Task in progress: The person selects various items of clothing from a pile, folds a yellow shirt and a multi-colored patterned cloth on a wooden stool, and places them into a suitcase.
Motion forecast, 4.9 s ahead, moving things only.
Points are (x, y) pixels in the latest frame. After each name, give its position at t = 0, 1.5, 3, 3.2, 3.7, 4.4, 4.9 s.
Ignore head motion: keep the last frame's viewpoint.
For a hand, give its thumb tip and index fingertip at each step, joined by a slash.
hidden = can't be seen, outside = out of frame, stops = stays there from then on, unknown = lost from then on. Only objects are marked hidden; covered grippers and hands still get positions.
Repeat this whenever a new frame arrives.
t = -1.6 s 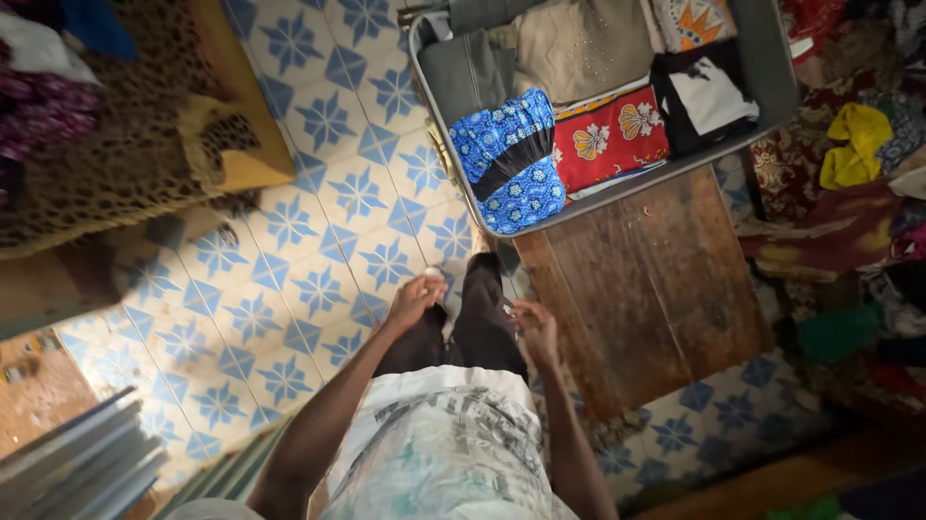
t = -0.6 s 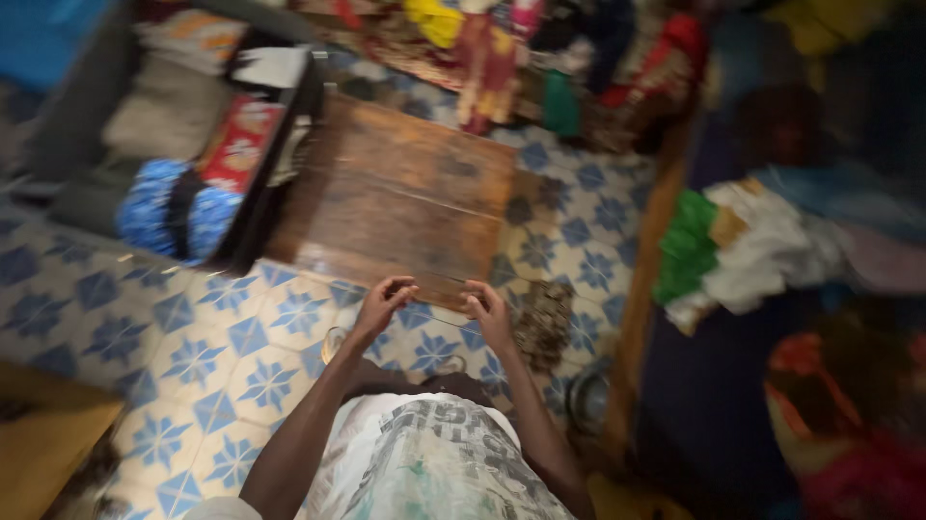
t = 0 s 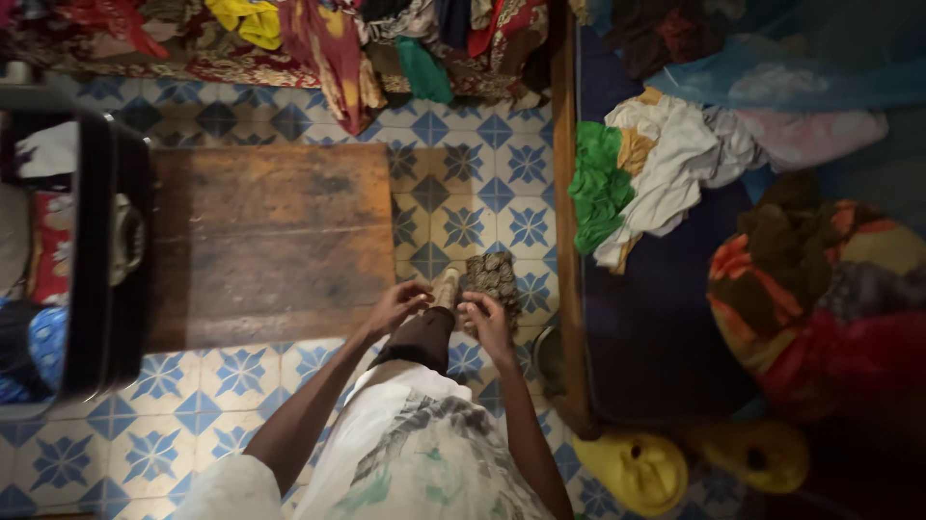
left hand: (424, 299)/(430, 294) (430, 18)/(424, 18) outside outside outside outside outside
right hand: (469, 305)/(465, 296) outside outside outside outside outside outside

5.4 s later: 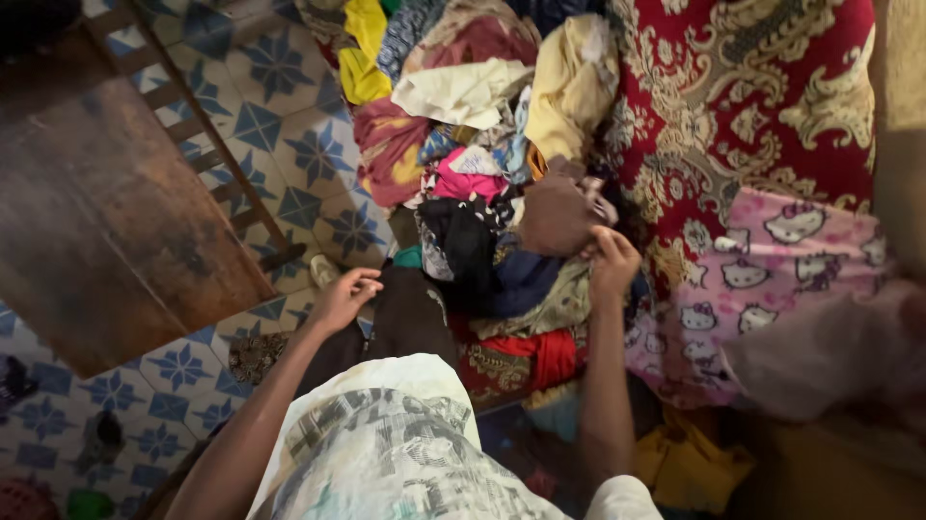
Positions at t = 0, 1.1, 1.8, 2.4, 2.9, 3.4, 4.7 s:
pale yellow top with white lace straps: (572, 87) (574, 94) (532, 162) (422, 254) (393, 202) (331, 224) (99, 343)
small brown cloth: (561, 214) hidden hidden hidden hidden hidden outside
left hand: (373, 283)/(376, 272) (357, 305)/(358, 293) (427, 229)/(414, 206) (401, 251)/(420, 245) (369, 253)/(370, 213) (221, 242)/(242, 222) outside
right hand: (605, 225)/(597, 222) (520, 179)/(525, 160) (476, 229)/(465, 240) (485, 244)/(482, 238) (388, 241)/(390, 209) (359, 236)/(362, 238) outside

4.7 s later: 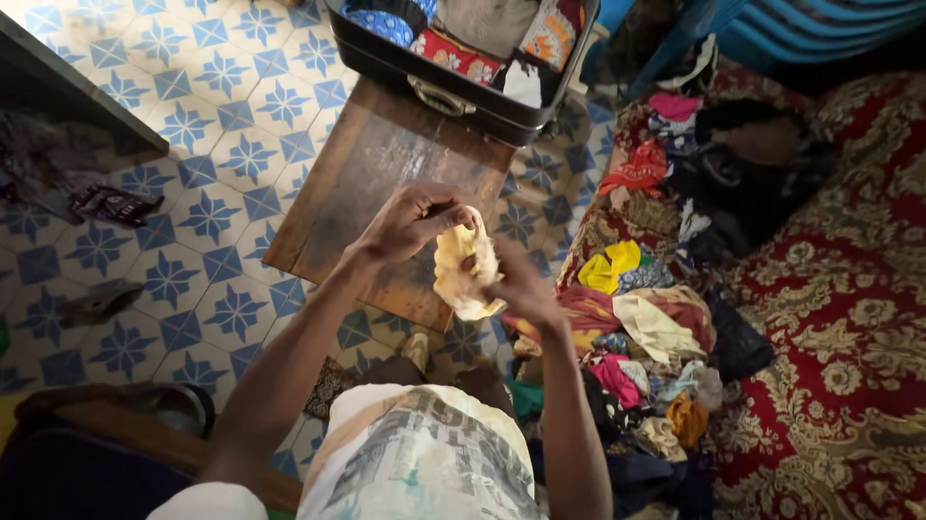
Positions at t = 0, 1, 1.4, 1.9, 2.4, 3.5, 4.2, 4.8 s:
pale yellow top with white lace straps: (466, 269) (403, 241) (374, 266) (308, 225) (333, 207) (342, 93) (361, 98) (386, 186)
left hand: (466, 218)/(466, 226) (339, 236)/(292, 244) (214, 210)/(190, 208) (155, 126)/(141, 114) (224, 159)/(224, 151) outside/(247, 5) (260, 126)/(282, 124) (278, 253)/(284, 252)
right hand: (478, 281)/(478, 247) (453, 274)/(458, 248) (496, 227)/(491, 224) (461, 185)/(469, 184) (499, 225)/(495, 223) (526, 79)/(513, 75) (456, 199)/(456, 200) (411, 297)/(413, 302)

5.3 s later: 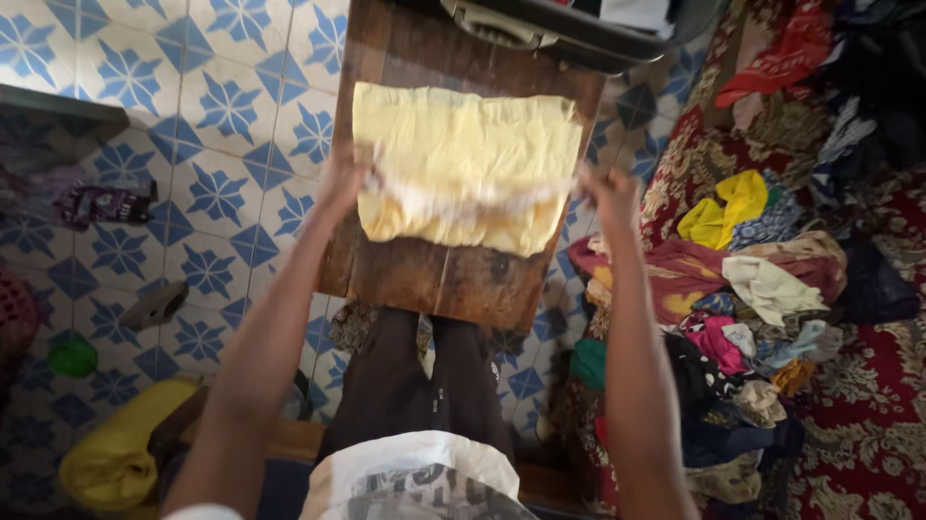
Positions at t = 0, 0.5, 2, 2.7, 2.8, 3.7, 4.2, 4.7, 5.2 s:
pale yellow top with white lace straps: (463, 166) (466, 153) (418, 141) (400, 137) (402, 137) (438, 151) (430, 182) (424, 248) (436, 328)
left hand: (366, 168)/(376, 151) (407, 179)/(379, 141) (390, 105)/(383, 98) (387, 160)/(342, 145) (390, 160)/(352, 149) (413, 183)/(409, 155) (414, 195)/(393, 200) (392, 239)/(397, 239) (409, 315)/(420, 301)
right hand: (583, 175)/(583, 188) (535, 196)/(552, 176) (366, 199)/(369, 156) (420, 175)/(451, 162) (417, 166)/(452, 155) (454, 185)/(473, 167) (453, 197)/(479, 189) (448, 256)/(467, 249) (462, 347)/(467, 318)

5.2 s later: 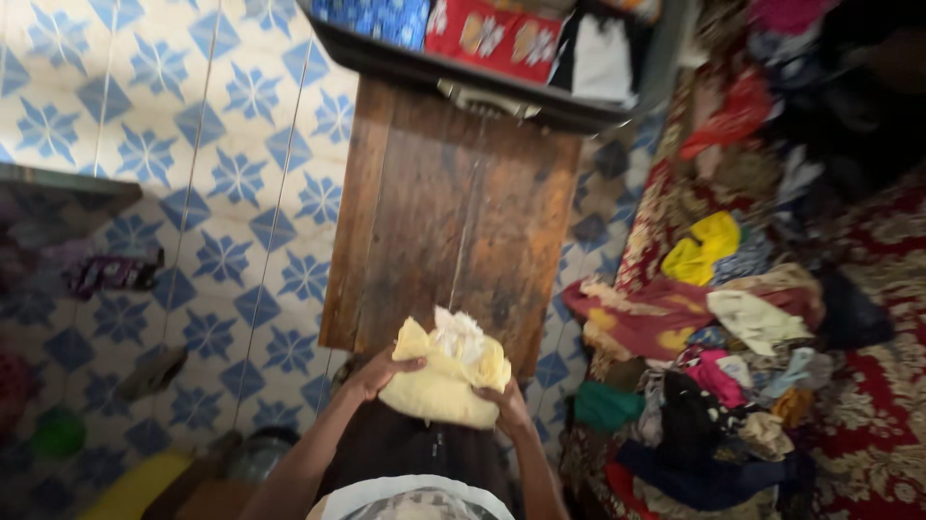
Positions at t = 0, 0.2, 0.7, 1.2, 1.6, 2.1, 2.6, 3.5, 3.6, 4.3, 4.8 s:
pale yellow top with white lace straps: (449, 376) (461, 390) (553, 379) (670, 435) (692, 418) (724, 275) (693, 104) (600, 46) (600, 55) (610, 51) (626, 39)
left hand: (422, 364)/(430, 350) (431, 383)/(444, 368) (542, 400)/(549, 383) (689, 485)/(684, 456) (714, 446)/(706, 420) (742, 265)/(738, 260) (721, 91)/(710, 76) (644, 34)/(597, 14) (643, 37)/(597, 0) (655, 45)/(602, 23) (663, 89)/(627, 62)
right hand: (475, 392)/(478, 364) (495, 418)/(495, 383) (624, 438)/(611, 411) (779, 509)/(755, 477) (808, 489)/(783, 455) (860, 292)/(832, 269) (782, 63)/(764, 51) (638, 30)/outside (647, 42)/(604, 15) (665, 32)/outside (662, 40)/outside

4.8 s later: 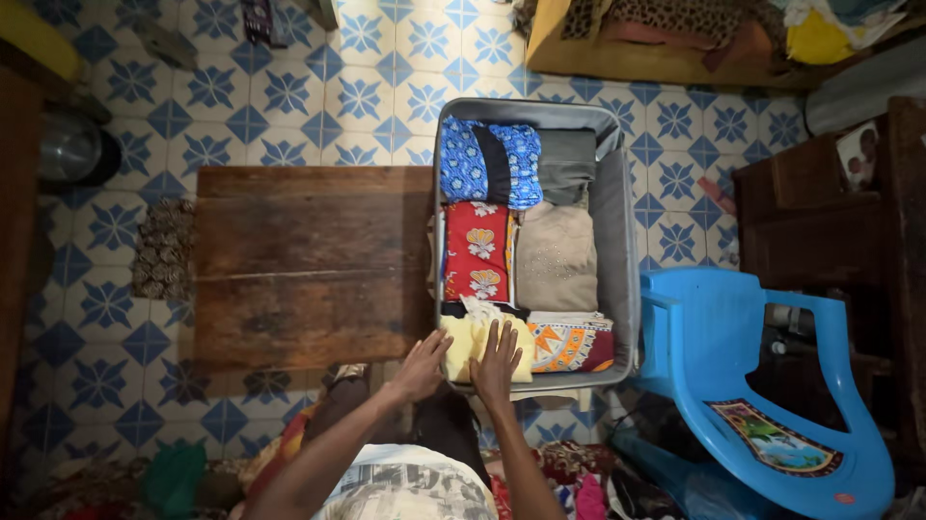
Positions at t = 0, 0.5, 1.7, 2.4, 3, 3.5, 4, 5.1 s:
orange top: outside outside outside outside outside outside outside (57, 486)
left hand: (438, 372)/(449, 335) (365, 400)/(389, 363) outside outside outside outside outside outside
right hand: (472, 358)/(497, 321) (399, 394)/(439, 379) outside outside outside outside outside outside

